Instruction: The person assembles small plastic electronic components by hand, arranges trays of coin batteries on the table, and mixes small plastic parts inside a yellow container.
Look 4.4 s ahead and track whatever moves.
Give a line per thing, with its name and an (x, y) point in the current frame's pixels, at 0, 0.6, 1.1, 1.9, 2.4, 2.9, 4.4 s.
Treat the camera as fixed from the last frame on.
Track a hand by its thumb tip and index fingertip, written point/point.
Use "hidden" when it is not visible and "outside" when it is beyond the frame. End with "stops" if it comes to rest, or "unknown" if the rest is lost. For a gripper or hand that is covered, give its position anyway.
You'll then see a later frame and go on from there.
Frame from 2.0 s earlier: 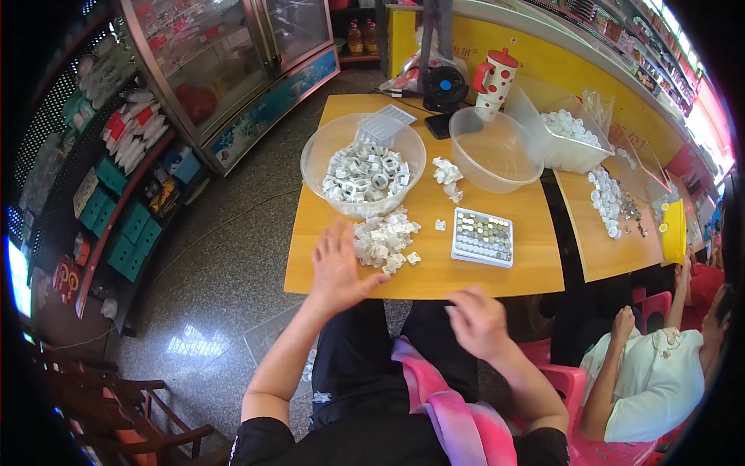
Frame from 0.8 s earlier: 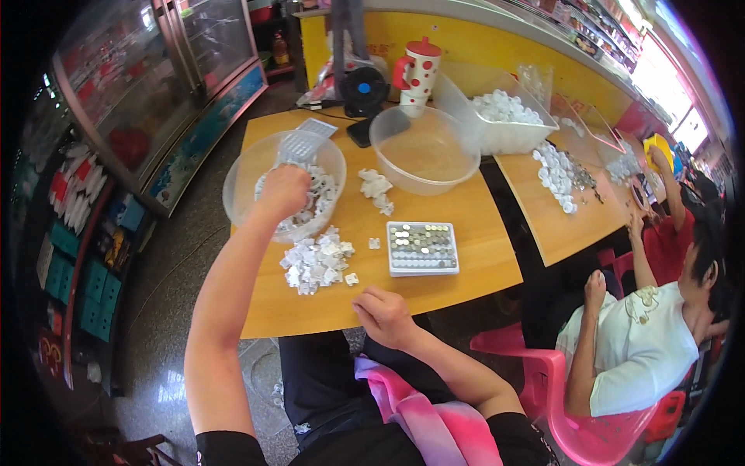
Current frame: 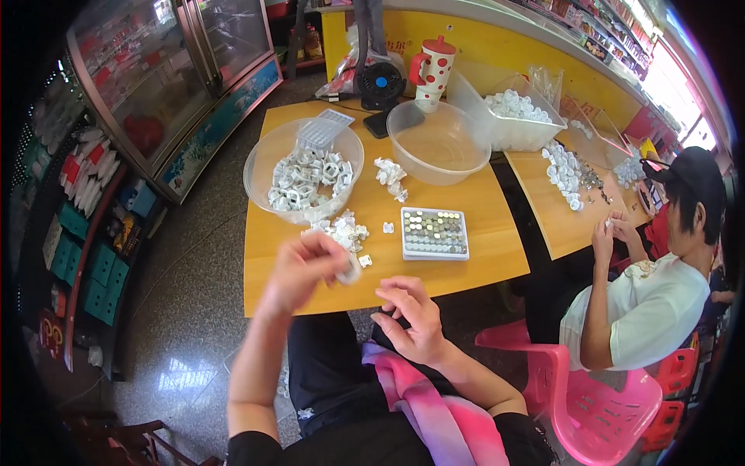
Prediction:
round white plastic housing: (348, 269) (378, 316) (375, 319) (376, 339) (378, 343) (376, 335) (370, 337)
left hand: (346, 258)/(342, 257) (367, 317)/(384, 301) (364, 323)/(377, 304) (362, 333)/(377, 326) (367, 335)/(380, 331) (362, 330)/(376, 323) (357, 330)/(372, 324)
right hand: (380, 313)/(381, 295) (429, 299)/(428, 289) (457, 250)/(456, 243) (389, 344)/(384, 340) (385, 344)/(390, 345) (448, 288)/(448, 288) (428, 300)/(429, 301)

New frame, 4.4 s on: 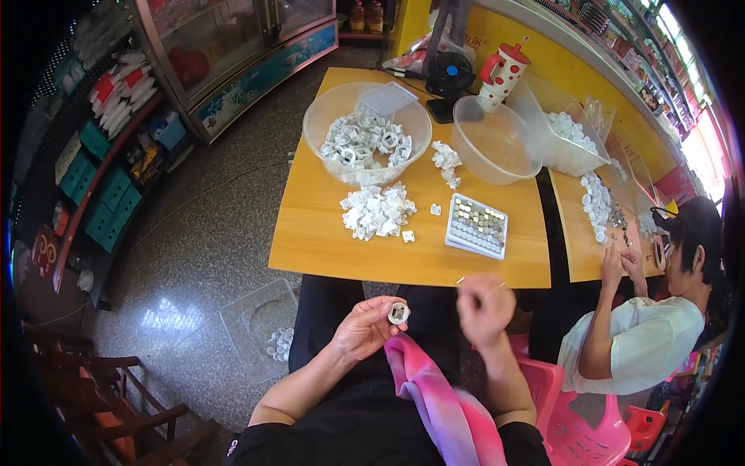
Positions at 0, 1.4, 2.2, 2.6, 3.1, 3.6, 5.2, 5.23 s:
round white plastic housing: (398, 313) (398, 329) (397, 324) (397, 323) (391, 321) (387, 321) (389, 311) (388, 311)
small square white plastic cover: (407, 235) (407, 235) (407, 235) (407, 235) (407, 235) (407, 235) (389, 312) (389, 312)
silver coin battery: (460, 281) (399, 327) (399, 322) hidden hidden hidden hidden hidden
left hand: (387, 303)/(403, 301) (394, 315)/(406, 316) (393, 322)/(409, 322) (398, 323)/(413, 323) (396, 320)/(403, 325) (391, 318)/(399, 321) (374, 301)/(399, 299) (375, 301)/(399, 300)
right hand: (465, 288)/(469, 289) (410, 327)/(408, 316) (407, 326)/(410, 323) (405, 327)/(408, 326) (397, 331)/(399, 330) (398, 330)/(399, 328) (403, 327)/(399, 312) (401, 328)/(397, 313)

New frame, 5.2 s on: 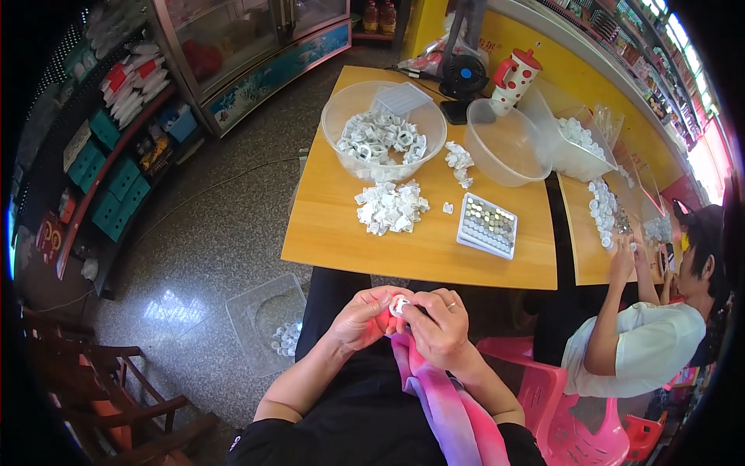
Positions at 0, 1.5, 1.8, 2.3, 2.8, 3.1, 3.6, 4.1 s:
left hand: (386, 295)/(410, 295) (401, 309)/(411, 296) stops

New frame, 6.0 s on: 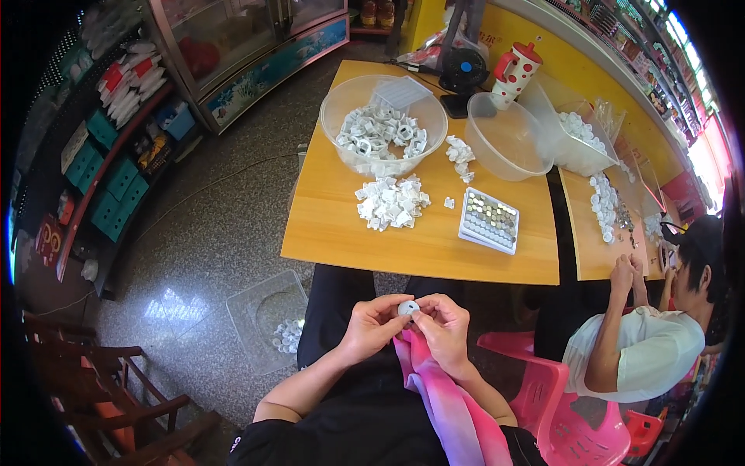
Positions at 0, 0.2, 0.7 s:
left hand: (408, 315)/(414, 296) (396, 316)/(402, 298) (290, 323)/(289, 319)
right hand: (416, 313)/(416, 305) (407, 311)/(404, 306) (416, 249)/(417, 239)

